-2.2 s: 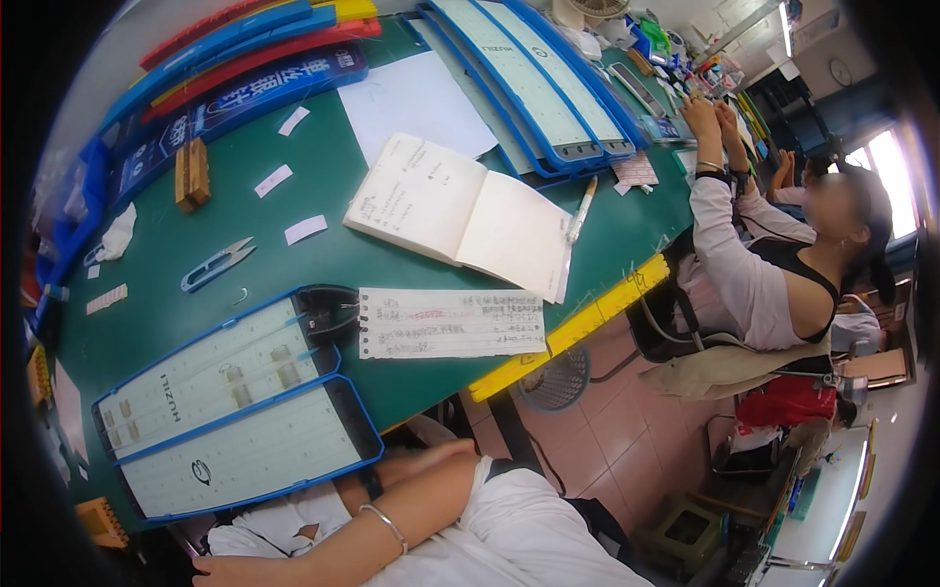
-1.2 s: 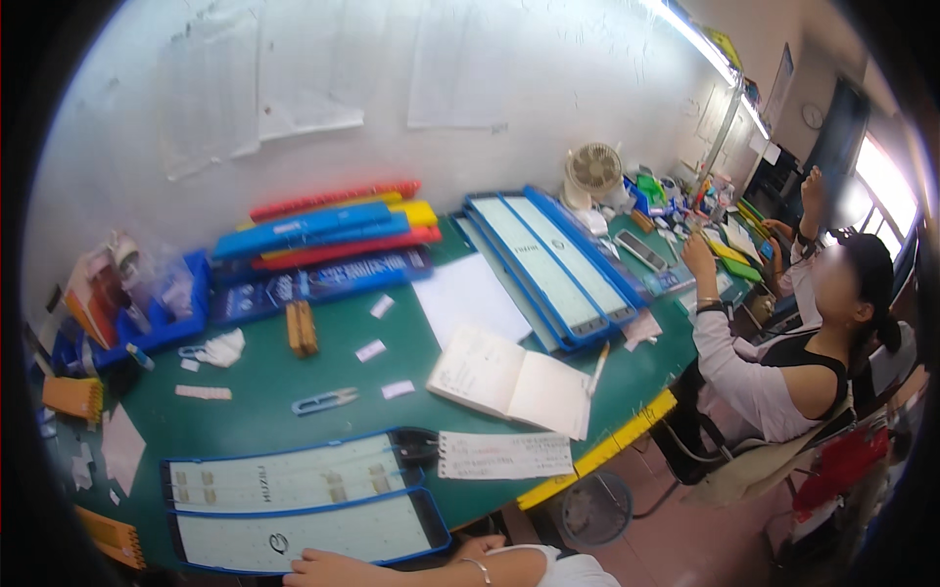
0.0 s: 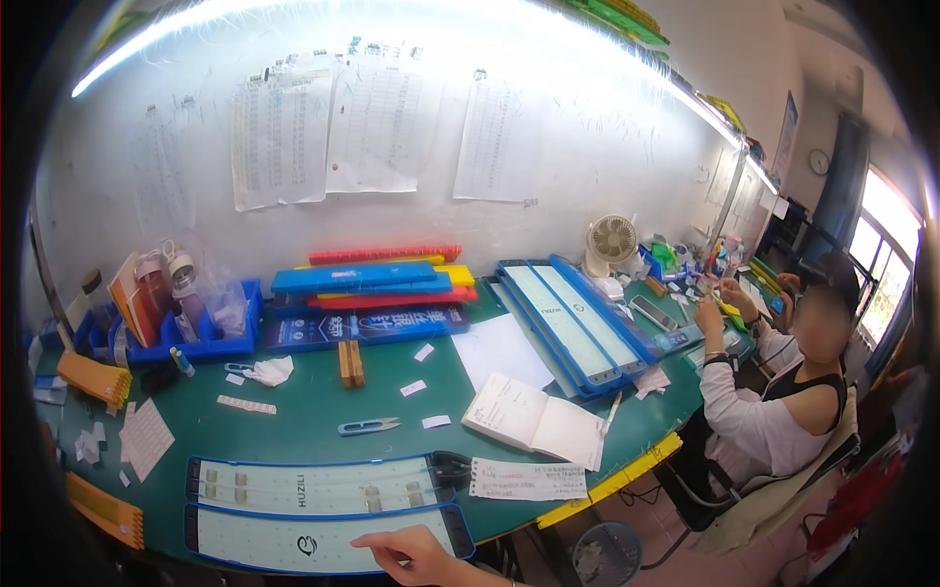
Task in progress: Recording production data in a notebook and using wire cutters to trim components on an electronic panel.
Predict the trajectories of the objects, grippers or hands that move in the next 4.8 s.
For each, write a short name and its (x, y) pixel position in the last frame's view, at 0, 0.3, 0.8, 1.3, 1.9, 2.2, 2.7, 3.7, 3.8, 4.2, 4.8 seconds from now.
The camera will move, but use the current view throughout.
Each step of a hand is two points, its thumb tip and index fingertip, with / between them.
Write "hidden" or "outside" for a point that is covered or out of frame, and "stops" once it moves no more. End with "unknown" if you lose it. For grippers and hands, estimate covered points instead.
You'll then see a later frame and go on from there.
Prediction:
white and yellow pen: (611, 412) (611, 412) (611, 412) (611, 412) (651, 430) (575, 467) (601, 490) stops
right hand: (374, 548)/(358, 543) (376, 550)/(358, 546) (375, 553)/(355, 546) (622, 409)/(611, 386) (640, 424)/(640, 428) (550, 462)/(555, 457) (552, 475)/(564, 487) (546, 485)/(560, 497) stops

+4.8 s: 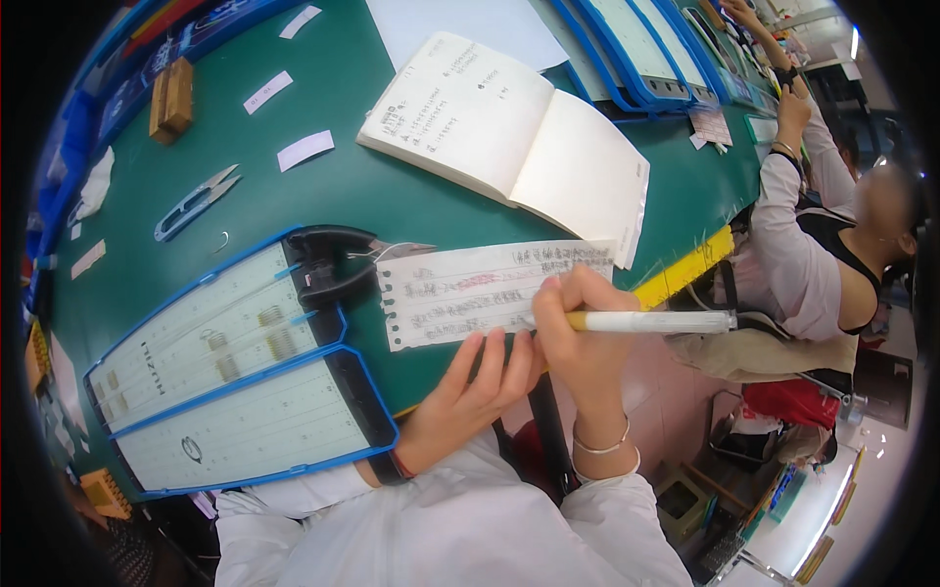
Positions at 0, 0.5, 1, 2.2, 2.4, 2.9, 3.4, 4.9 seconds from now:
white and yellow pen: (632, 321) (631, 320) (652, 322) (634, 329) (639, 326) (639, 324) (642, 331) (650, 322)
right hand: (543, 286)/(565, 315) (544, 281)/(568, 317) (570, 273)/(587, 305) (552, 288)/(578, 322) (554, 288)/(581, 318) (559, 284)/(586, 315) (561, 286)/(584, 317) (572, 282)/(594, 312)

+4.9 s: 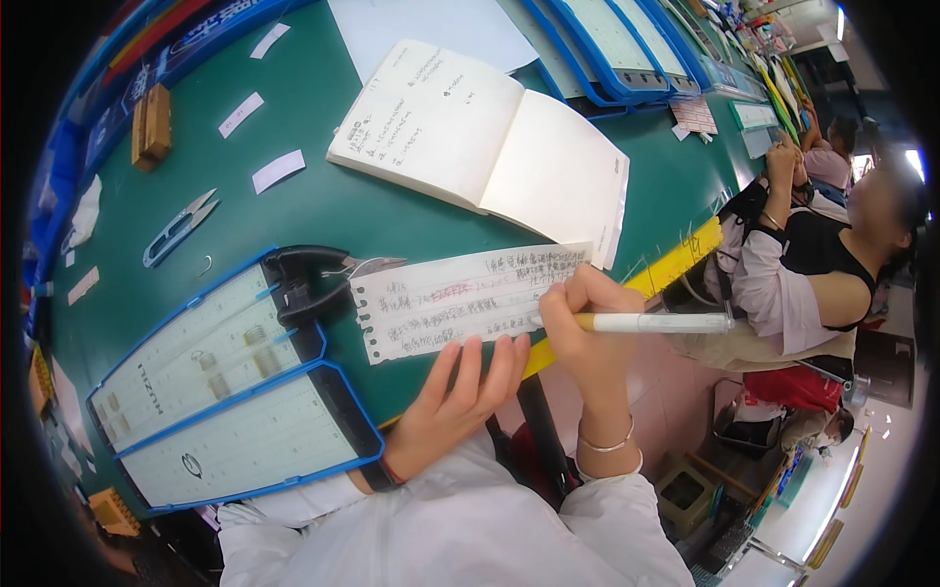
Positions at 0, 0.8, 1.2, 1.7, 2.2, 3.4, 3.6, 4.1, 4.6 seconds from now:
white and yellow pen: (634, 323) (638, 319) (637, 320) (644, 328) (594, 327) (710, 258) (736, 189) (718, 198) (580, 164)
handwritten paper strip: (470, 301) (470, 301) (470, 300) (474, 300) (475, 297) (646, 227) (702, 163) (702, 149) (702, 149)
left hand: (484, 371)/(516, 343) (482, 371)/(514, 343) (482, 374)/(516, 342) (482, 371)/(514, 343) (487, 375)/(516, 347) (498, 384)/(541, 349) (497, 378)/(543, 347) (497, 454)/(544, 436) (317, 472)/(304, 465)
right hand: (552, 287)/(575, 316) (554, 287)/(579, 314) (553, 289)/(577, 316) (553, 275)/(574, 310) (498, 301)/(528, 326) (694, 203)/(721, 215) (731, 162)/(751, 167) (714, 178)/(721, 181) (617, 171)/(635, 163)

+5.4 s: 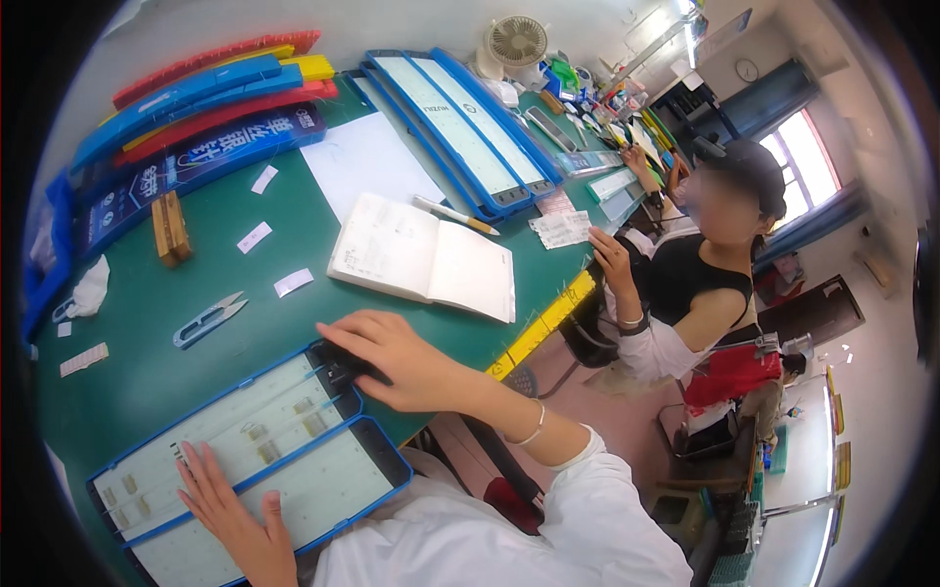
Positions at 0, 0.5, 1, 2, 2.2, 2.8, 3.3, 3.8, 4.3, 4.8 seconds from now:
black-handled wire cutters: (347, 364) (385, 318) (399, 340) (247, 407) (250, 406) (256, 406) (253, 409) (254, 410) (257, 336) hidden
open blue HUZILI case: (247, 477) (248, 482) (249, 488) hidden hidden (245, 512) (246, 511) (249, 512) (238, 500) (237, 505)
right hand: (362, 382)/(329, 324) (366, 369)/(365, 309) (442, 300)/(428, 309) (279, 361)/(286, 362) (283, 360)/(290, 362) (285, 365)/(302, 362) (280, 370)/(301, 366) (280, 370)/(300, 369) (266, 347)/(263, 337) (326, 373)/(323, 370)

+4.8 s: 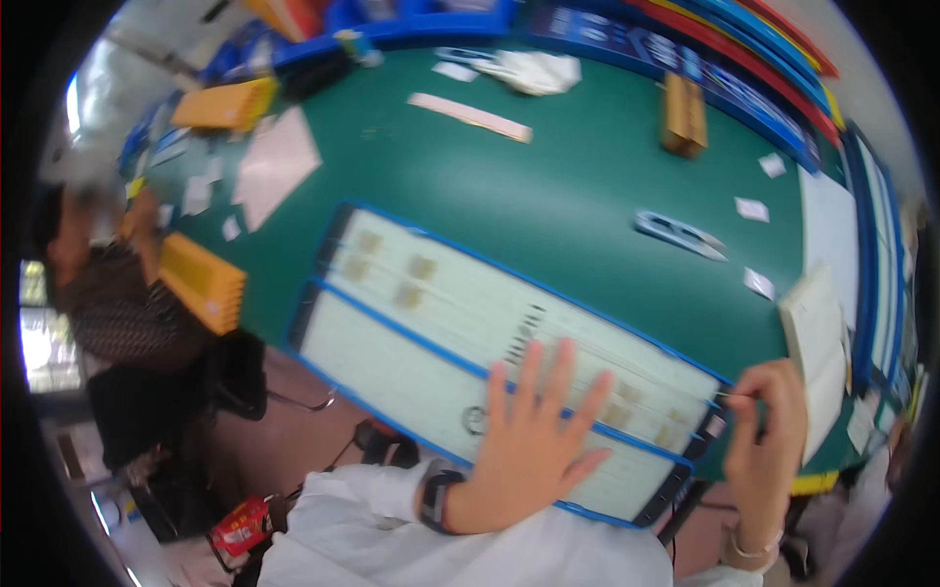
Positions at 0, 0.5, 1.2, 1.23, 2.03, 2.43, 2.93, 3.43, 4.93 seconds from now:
open blue HUZILI case: (499, 374) (512, 394) (529, 394) stops
left hand: (599, 458)/(612, 382) (620, 464)/(642, 404) (611, 441)/(639, 388) unknown
right hand: (739, 391)/(746, 391) (695, 408)/(705, 403) (802, 394)/(771, 394) (802, 396)/(771, 396) (806, 400)/(774, 400) (810, 402)/(779, 404) (809, 403)/(776, 405) (805, 403)/(772, 405) (808, 410)/(775, 411)

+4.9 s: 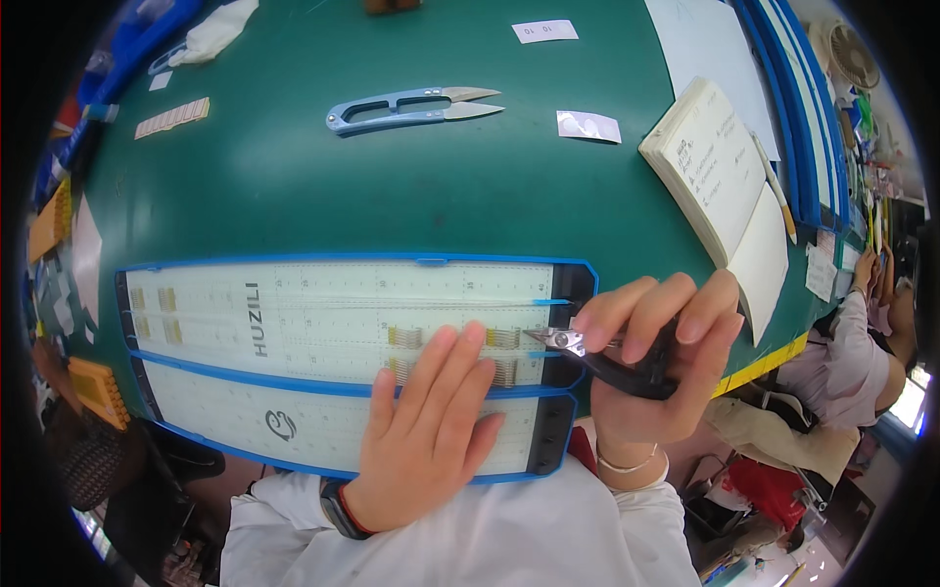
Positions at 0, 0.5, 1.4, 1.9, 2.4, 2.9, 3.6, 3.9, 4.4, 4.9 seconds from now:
black-handled wire cutters: (609, 357) (608, 360) (606, 358) (608, 358) (600, 361) (650, 299) stops
open blue HUZILI case: (338, 384) (341, 386) (337, 386) (336, 385) (326, 388) (369, 433) (406, 455) (421, 464) (418, 469) outside
left hand: (482, 420)/(479, 369) (480, 418)/(475, 365) (485, 422)/(470, 404) (485, 419)/(468, 405) (479, 424)/(467, 403) (377, 400)/(337, 323) unknown
right hand: (747, 321)/(684, 329) (741, 317)/(685, 327) (740, 317)/(678, 327) (743, 318)/(681, 327) (742, 323)/(681, 332) (638, 355)/(691, 319) (729, 381)/(741, 377) (730, 374)/(738, 378) (746, 374)/(750, 379) outside

